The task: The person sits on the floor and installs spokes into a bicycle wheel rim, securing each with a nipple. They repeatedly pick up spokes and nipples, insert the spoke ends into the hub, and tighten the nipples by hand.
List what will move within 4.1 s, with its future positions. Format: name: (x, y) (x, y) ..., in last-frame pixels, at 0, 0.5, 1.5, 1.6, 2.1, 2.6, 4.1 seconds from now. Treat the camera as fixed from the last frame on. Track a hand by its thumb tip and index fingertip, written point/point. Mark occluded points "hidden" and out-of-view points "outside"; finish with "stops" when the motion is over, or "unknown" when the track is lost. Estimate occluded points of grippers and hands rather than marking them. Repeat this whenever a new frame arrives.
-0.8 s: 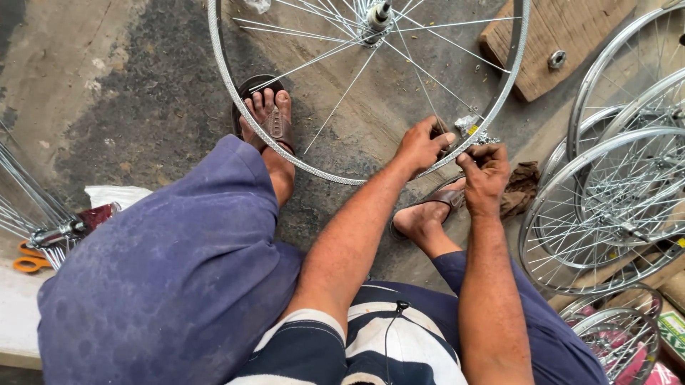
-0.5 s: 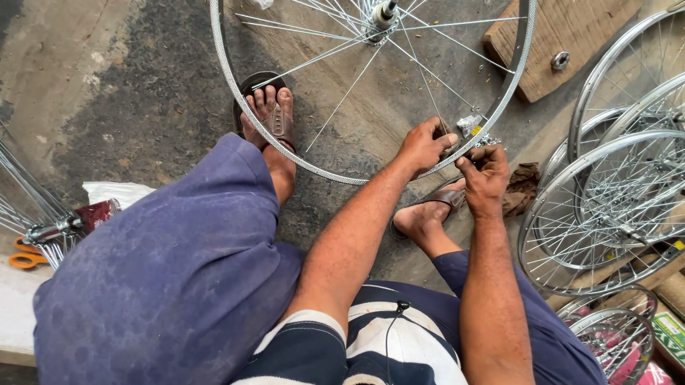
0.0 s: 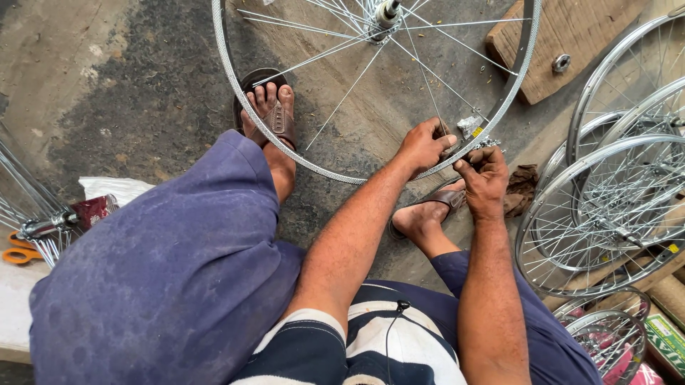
partly laced silver bicycle wheel: (379, 26) (374, 24) (372, 43) (370, 39) (367, 43) (358, 40) (342, 51)
left hand: (455, 139)/(446, 138) (454, 138)/(446, 137) (432, 139)/(425, 137) (427, 120)/(410, 125) outside outside (400, 139)/(410, 156)
right hand: (458, 162)/(474, 158) (455, 159)/(470, 146) (440, 154)/(431, 148) (440, 153)/(432, 147) (424, 159)/(418, 152) (424, 158)/(419, 151) (410, 165)/(411, 158)

